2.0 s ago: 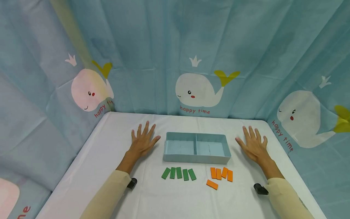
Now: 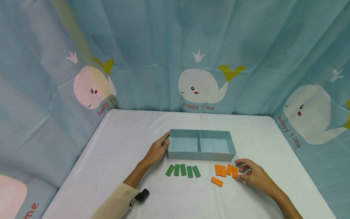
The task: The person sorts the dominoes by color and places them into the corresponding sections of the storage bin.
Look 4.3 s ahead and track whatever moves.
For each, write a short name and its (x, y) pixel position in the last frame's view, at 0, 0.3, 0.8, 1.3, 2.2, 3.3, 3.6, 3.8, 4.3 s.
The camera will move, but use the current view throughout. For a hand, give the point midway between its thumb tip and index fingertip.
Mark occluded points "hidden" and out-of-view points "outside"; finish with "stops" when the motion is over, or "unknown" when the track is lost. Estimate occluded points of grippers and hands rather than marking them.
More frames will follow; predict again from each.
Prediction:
orange domino: (235, 173) (235, 173) (235, 172) (233, 170) (219, 161) (200, 153) (196, 149) (194, 147) (188, 144)
right hand: (233, 170) (232, 173) (233, 174) (231, 171) (218, 162) (198, 154) (194, 151) (191, 148) (185, 145)

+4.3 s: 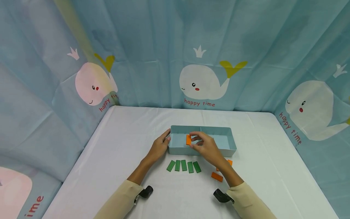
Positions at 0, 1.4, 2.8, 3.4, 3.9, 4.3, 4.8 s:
orange domino: (189, 140) (179, 139) (174, 139) stops
right hand: (186, 141) (176, 137) (173, 137) (178, 138) (186, 142) (193, 148) (202, 154)

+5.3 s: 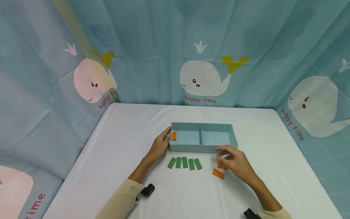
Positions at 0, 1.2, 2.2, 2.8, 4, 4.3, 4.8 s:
orange domino: (231, 161) (231, 161) (230, 161) (226, 157) (208, 149) (203, 148) (198, 145)
right hand: (213, 156) (230, 162) (229, 162) (225, 159) (206, 151) (201, 150) (196, 146)

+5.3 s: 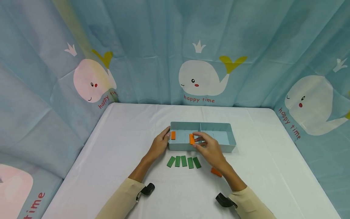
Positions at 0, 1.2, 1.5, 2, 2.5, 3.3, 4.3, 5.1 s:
orange domino: (192, 139) (185, 133) (183, 133) (181, 134) (179, 135) stops
right hand: (190, 140) (182, 133) (180, 133) (178, 132) (176, 133) (175, 132) (185, 136) (195, 143)

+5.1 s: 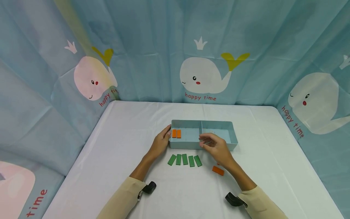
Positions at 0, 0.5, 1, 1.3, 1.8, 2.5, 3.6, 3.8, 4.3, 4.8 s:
orange domino: (225, 158) (225, 158) (225, 158) (225, 158) (225, 158) (225, 160) (218, 155) (215, 152) (207, 148) (202, 144)
right hand: (196, 142) (203, 147) (210, 152) (214, 154) (220, 158) (222, 160) (216, 156) (213, 154) (205, 149) (200, 145)

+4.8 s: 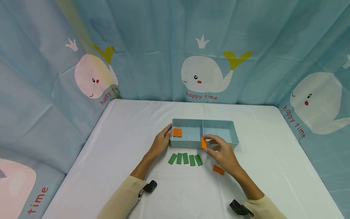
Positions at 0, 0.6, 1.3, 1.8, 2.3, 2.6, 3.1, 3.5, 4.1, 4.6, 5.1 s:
orange domino: (203, 143) (200, 137) (193, 132) (189, 130) (187, 130) (185, 130) (184, 131) stops
right hand: (201, 144) (197, 137) (191, 132) (186, 130) (183, 130) (181, 129) (180, 129) (181, 130) (179, 130) (180, 127) (184, 130)

